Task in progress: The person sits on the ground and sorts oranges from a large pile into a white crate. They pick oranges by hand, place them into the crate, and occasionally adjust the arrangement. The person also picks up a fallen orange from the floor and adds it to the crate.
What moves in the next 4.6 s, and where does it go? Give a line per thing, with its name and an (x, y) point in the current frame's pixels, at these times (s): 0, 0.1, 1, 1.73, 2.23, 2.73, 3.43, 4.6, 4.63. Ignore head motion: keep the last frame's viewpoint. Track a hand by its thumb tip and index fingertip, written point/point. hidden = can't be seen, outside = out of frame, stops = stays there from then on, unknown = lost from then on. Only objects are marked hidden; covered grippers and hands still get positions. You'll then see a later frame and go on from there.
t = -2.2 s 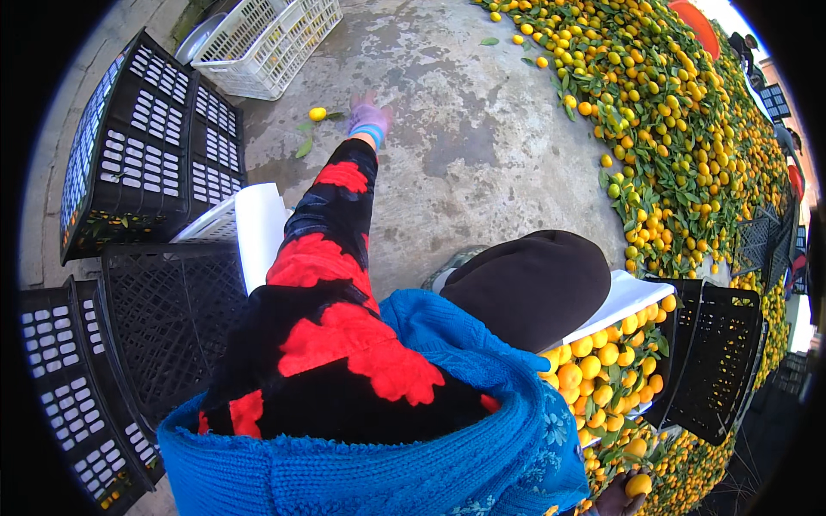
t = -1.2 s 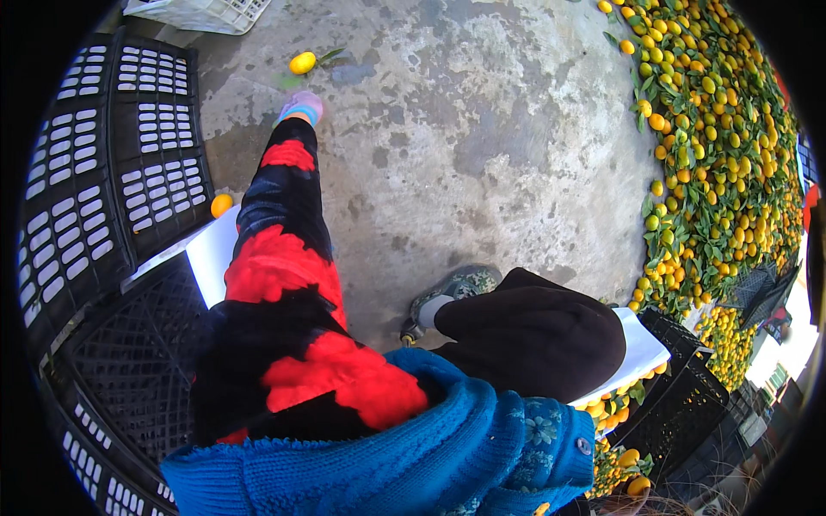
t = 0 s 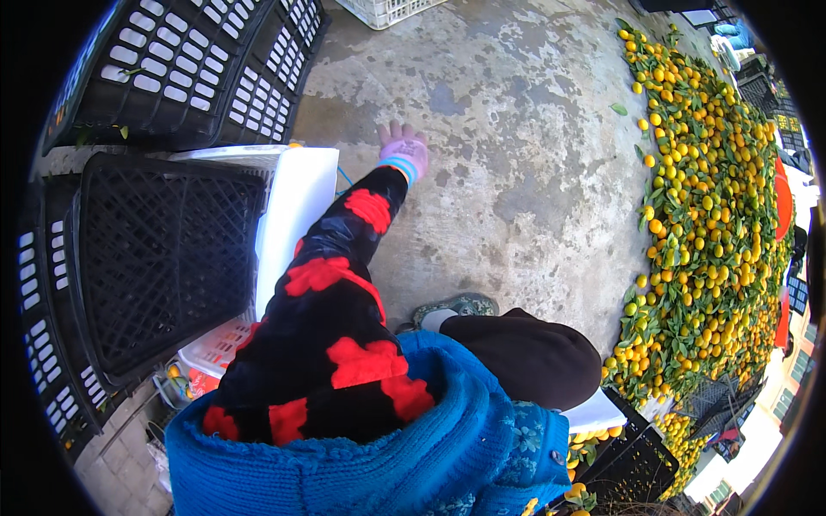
round orange: (296, 146) (296, 146) (281, 160) (330, 133) outside hidden hidden hidden hidden
left hand: (423, 160)/(420, 142) (396, 144)/(391, 129) (302, 140)/(283, 147) (330, 143)/(316, 129) outside (481, 294)/(491, 285) (571, 470)/(582, 476) (600, 505)/(578, 515) (605, 504)/(584, 515)
right hand: (589, 513)/(592, 504) (591, 508)/(594, 501) outside outside (558, 513)/(561, 510) outside outside outside outside

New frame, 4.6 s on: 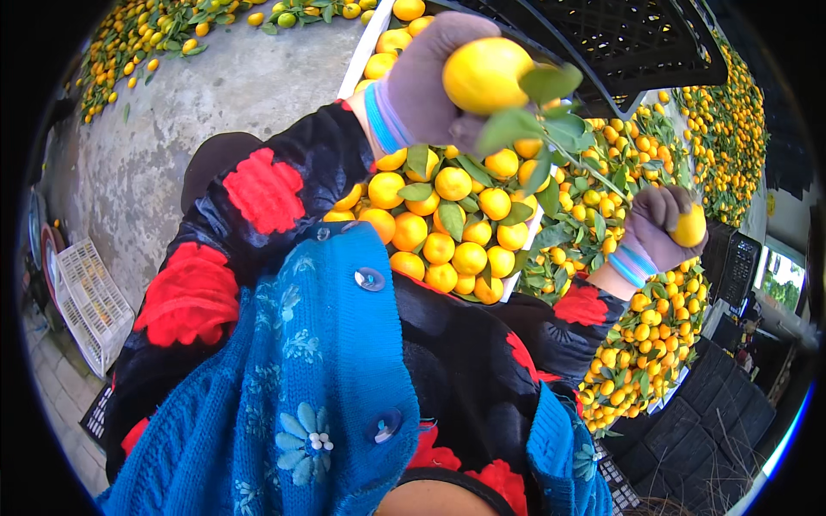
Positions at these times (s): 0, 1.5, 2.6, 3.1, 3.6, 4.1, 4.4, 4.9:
yellow orange: (688, 226) (489, 118) (502, 163) stops
orange with leafy stem: (488, 76) hidden (470, 154) stops
deep-colored orange: hidden hidden hidden hidden hidden (546, 209) (616, 148) (407, 90)
left hand: (496, 29)/(550, 92) (448, 168)/(449, 125) (437, 175)/(453, 127) (441, 190)/(444, 131) (446, 192)/(443, 133) (445, 192)/(448, 138) (449, 192)/(456, 138) (456, 194)/(463, 145)
right hand: (702, 237)/(686, 199) (460, 124)/(465, 127) (608, 176)/(609, 170) (542, 209)/(548, 202) (555, 221)/(556, 217) (542, 211)/(554, 207) (611, 166)/(615, 137) (420, 96)/(411, 80)

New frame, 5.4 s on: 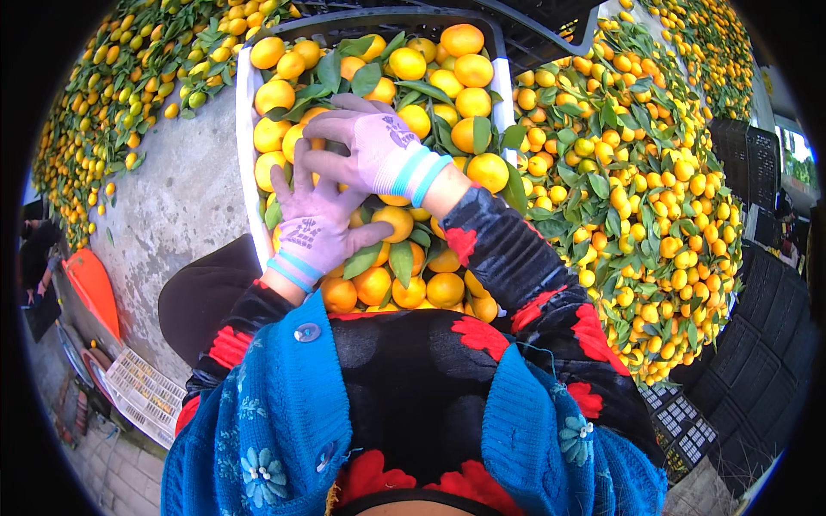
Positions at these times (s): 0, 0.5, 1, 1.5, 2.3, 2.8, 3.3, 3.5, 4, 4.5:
deep-colored orange: (315, 124) (304, 144) (304, 144) (304, 144) (304, 144) (304, 144) hidden hidden hidden hidden
round orange: hidden hidden (545, 134) (301, 99) (311, 100) stops
round orange: hidden hidden hidden hidden hidden hidden (504, 46) (332, 51) (324, 54) (311, 66)
left hand: (386, 231)/(372, 177) (381, 235)/(362, 176) (386, 233)/(369, 173) (394, 224)/(386, 168) (305, 112)/(303, 81) (302, 113)/(298, 80) (320, 111)/(317, 79) (325, 112)/(320, 80) (332, 117)/(321, 83) (335, 118)/(318, 80)
right hand: (322, 153)/(316, 131) (512, 172)/(524, 155) (539, 130)/(556, 129) (309, 110)/(316, 71) (549, 105)/(548, 102) (471, 155)/(474, 149) (507, 80)/(511, 38) (342, 73)/(348, 33) (329, 59)/(340, 43) (317, 67)/(334, 51)

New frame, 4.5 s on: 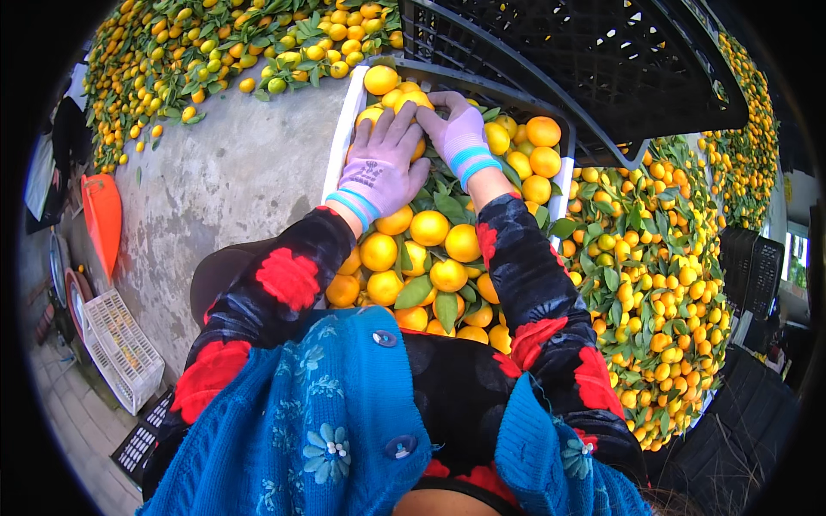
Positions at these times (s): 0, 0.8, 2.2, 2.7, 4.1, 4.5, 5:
orange with a leaf: hidden hidden (433, 72) (476, 83) (433, 83) (421, 86) (419, 90)
left hand: (420, 163)/(416, 123) (398, 156)/(403, 120) (426, 157)/(419, 122) (432, 157)/(422, 120) (439, 166)/(438, 125) (436, 172)/(434, 130) (434, 167)/(436, 132)
right hand: (417, 109)/(431, 98) (563, 204)/(567, 201) (437, 56)/(444, 62) (480, 71)/(492, 74) (426, 90)/(444, 59) (415, 93)/(429, 76) (404, 101)/(409, 76)

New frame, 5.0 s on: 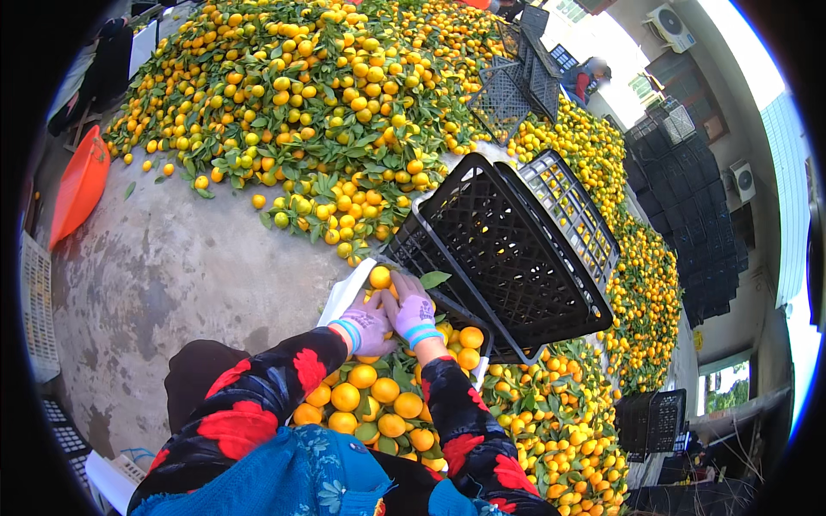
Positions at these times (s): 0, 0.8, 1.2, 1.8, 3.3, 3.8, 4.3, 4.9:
orange with a leaf: (395, 286) (393, 291) (398, 287) (427, 306) stops
orange with leaves: hidden hidden hidden hidden hidden hidden (533, 400) (398, 336)
left hand: (392, 346)/(397, 321) (397, 342)/(400, 318) (390, 339)/(394, 319) (389, 334)/(396, 310) (400, 308)/(416, 298) (402, 305)/(420, 301) (408, 312)/(423, 305) (409, 308)/(425, 304)
right hand: (384, 292)/(393, 274) (384, 287)/(387, 277) (398, 288)/(400, 271) (510, 424)/(511, 423) (435, 416)/(443, 410) (481, 395)/(496, 399) (517, 410)/(529, 397) (401, 336)/(410, 329)

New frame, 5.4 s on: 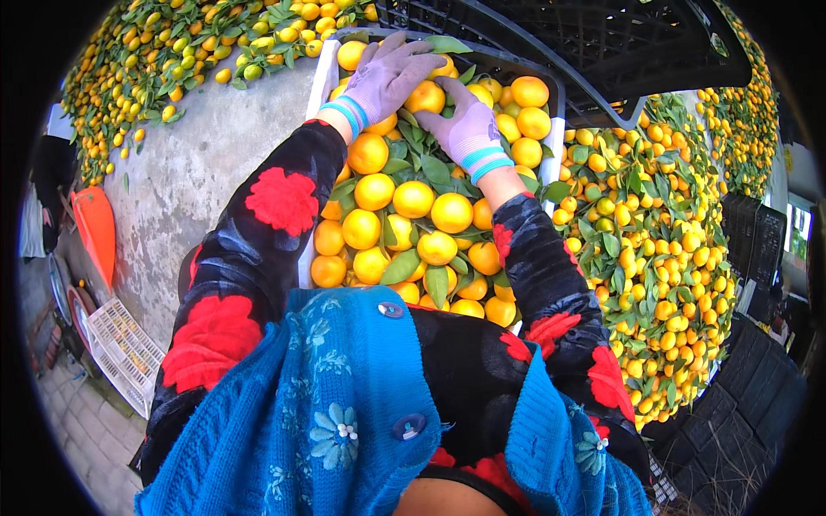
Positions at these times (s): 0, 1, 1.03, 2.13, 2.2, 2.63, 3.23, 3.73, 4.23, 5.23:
round orange: hidden hidden hidden hidden hidden hidden hidden (566, 139) (423, 157) (373, 161)
left hand: (422, 76)/(439, 60) (415, 91)/(422, 59) (416, 91)/(423, 59) (433, 104)/(444, 78) (425, 118)/(436, 94) (409, 135)/(420, 96) (396, 131)/(408, 94) (418, 128)/(428, 97) (430, 124)/(443, 97) (385, 120)/(395, 90)
right hand: (418, 115)/(442, 81) (549, 154)/(551, 141) (550, 154)/(552, 143) (389, 140)/(425, 123) (386, 135)/(420, 119) (571, 136)/(569, 122) (532, 183)/(547, 174) (558, 165)/(570, 135) (411, 172)/(437, 145) (613, 212)/(626, 208)

